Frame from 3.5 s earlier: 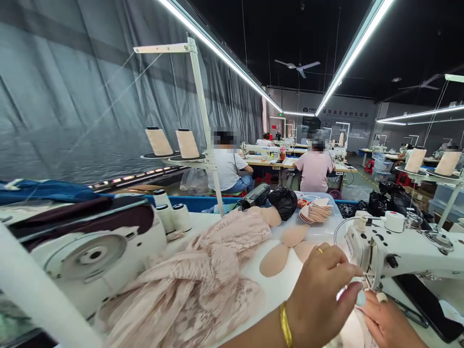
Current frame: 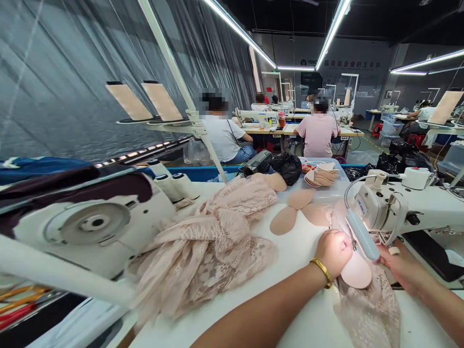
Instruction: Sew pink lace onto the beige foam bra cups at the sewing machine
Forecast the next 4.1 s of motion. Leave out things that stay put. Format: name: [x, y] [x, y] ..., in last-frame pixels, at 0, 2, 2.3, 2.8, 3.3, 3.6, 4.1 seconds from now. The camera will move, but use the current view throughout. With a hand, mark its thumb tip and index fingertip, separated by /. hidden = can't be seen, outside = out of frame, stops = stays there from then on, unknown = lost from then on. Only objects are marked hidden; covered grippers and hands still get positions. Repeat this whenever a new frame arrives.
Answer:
beige foam bra cup with pink lace: [360, 278] hidden [360, 279] [362, 280] [360, 328] [361, 323] [365, 332]
dark metal thread snips: hidden [361, 248] [361, 248] [380, 243] [397, 238] stops
right hand: [366, 242]/[366, 247] [359, 249]/[363, 252] [358, 249]/[366, 254] [366, 247]/[370, 250] [395, 293]/[383, 259] [382, 329]/[389, 267] outside/[376, 301]

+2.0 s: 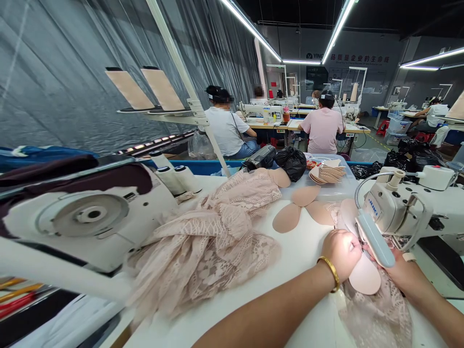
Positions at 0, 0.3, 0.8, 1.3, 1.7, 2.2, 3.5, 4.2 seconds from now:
beige foam bra cup with pink lace: hidden [367, 282] [370, 284] [372, 342] [372, 334] [376, 345] [374, 327] [382, 302]
dark metal thread snips: [370, 250] [370, 250] [390, 246] [409, 242] stops
right hand: [368, 251]/[371, 254] [366, 251]/[375, 257] [375, 249]/[379, 252] [409, 301]/[393, 263] [398, 344]/[400, 272] outside/[386, 309] [397, 340]/[377, 319] [381, 271]/[368, 281]

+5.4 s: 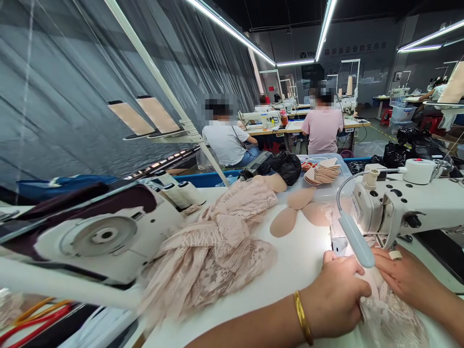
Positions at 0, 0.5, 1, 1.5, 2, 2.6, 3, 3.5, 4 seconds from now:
beige foam bra cup with pink lace: [377, 295] [370, 290] [366, 285] [364, 273] [362, 269] [361, 268] stops
left hand: [361, 308]/[363, 312] [348, 279]/[343, 282] [336, 274]/[340, 279] [334, 263]/[343, 267] [340, 266]/[350, 265] [346, 312]/[346, 273] [335, 277]/[348, 278] [335, 263]/[347, 267] [338, 262]/[349, 267]
right hand: [381, 265]/[367, 268] [384, 270]/[373, 280] unknown

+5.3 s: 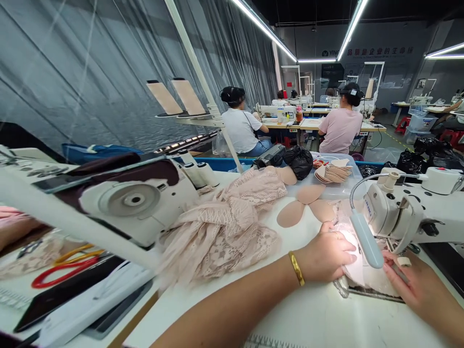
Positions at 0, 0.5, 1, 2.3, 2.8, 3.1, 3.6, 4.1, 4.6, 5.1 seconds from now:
beige foam bra cup with pink lace: [359, 261] [352, 253] [339, 232] [338, 233] [337, 233] [336, 233] [335, 232] [337, 232] [338, 223] [346, 230]
dark metal thread snips: hidden hidden hidden [377, 275] [382, 273] [382, 274] [390, 288] [370, 287] stops
left hand: [340, 265]/[345, 265] [350, 276]/[346, 278] [349, 260]/[347, 267] [354, 269]/[356, 273] [356, 277]/[356, 270] [355, 270]/[351, 275] [353, 273]/[351, 277] [354, 274]/[351, 280] [351, 259]/[348, 262] [338, 216]/[339, 223]
right hand: [386, 267]/[379, 259] [377, 284]/[371, 289] unknown

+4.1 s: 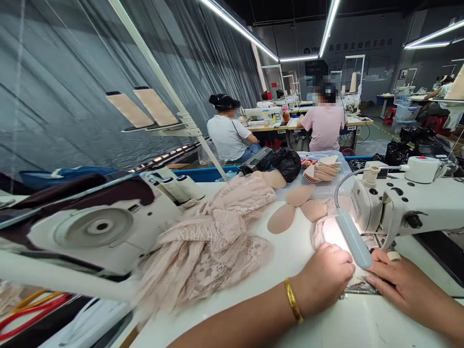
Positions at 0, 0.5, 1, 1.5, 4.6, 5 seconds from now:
beige foam bra cup with pink lace: [330, 232] [330, 223] [338, 229] [330, 216] hidden hidden
dark metal thread snips: [366, 281] [366, 281] [366, 281] [366, 281] [366, 281] [409, 274]
left hand: [350, 273]/[347, 280] [345, 258]/[343, 262] [329, 216]/[331, 222] [314, 171]/[320, 175] unknown
right hand: [369, 277]/[360, 279] [370, 275]/[369, 277] [377, 283]/[367, 268] [372, 280]/[364, 266] outside [408, 268]/[402, 271]

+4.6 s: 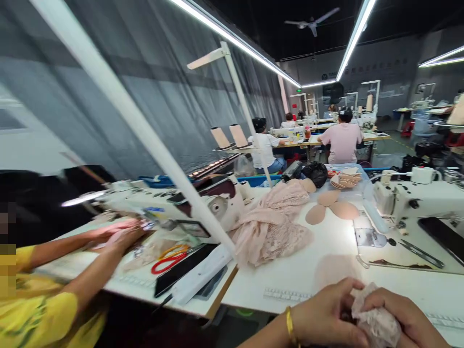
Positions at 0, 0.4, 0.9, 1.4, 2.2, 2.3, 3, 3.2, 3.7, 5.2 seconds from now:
dark metal thread snips: [419, 253] [414, 249] [426, 235] stops
pink lace piece: [376, 317] [352, 300] [355, 308] [361, 266] [337, 217] [343, 257] [344, 282] [350, 283] [349, 278] [361, 291]
beige foam bra cup: [328, 198] [328, 198] [328, 198] [328, 198] [328, 198] [328, 198] [328, 198] [328, 198] [328, 198] [347, 285]
left hand: outside/[373, 300] [355, 280]/[361, 270] [372, 286]/[371, 279] [346, 278]/[353, 249] [340, 231]/[342, 235] [348, 278]/[349, 281] [335, 247]/[335, 251] [344, 259]/[340, 254] [352, 261]/[341, 261] [360, 270]/[355, 246]
right hand: [373, 321]/[361, 321] [415, 248]/[412, 253] [374, 274]/[367, 278] [423, 277]/[420, 252] [404, 251]/[399, 245] [404, 257]/[399, 249] [346, 259]/[340, 244] [346, 256]/[347, 257] [356, 255]/[361, 266] [363, 255]/[358, 249]

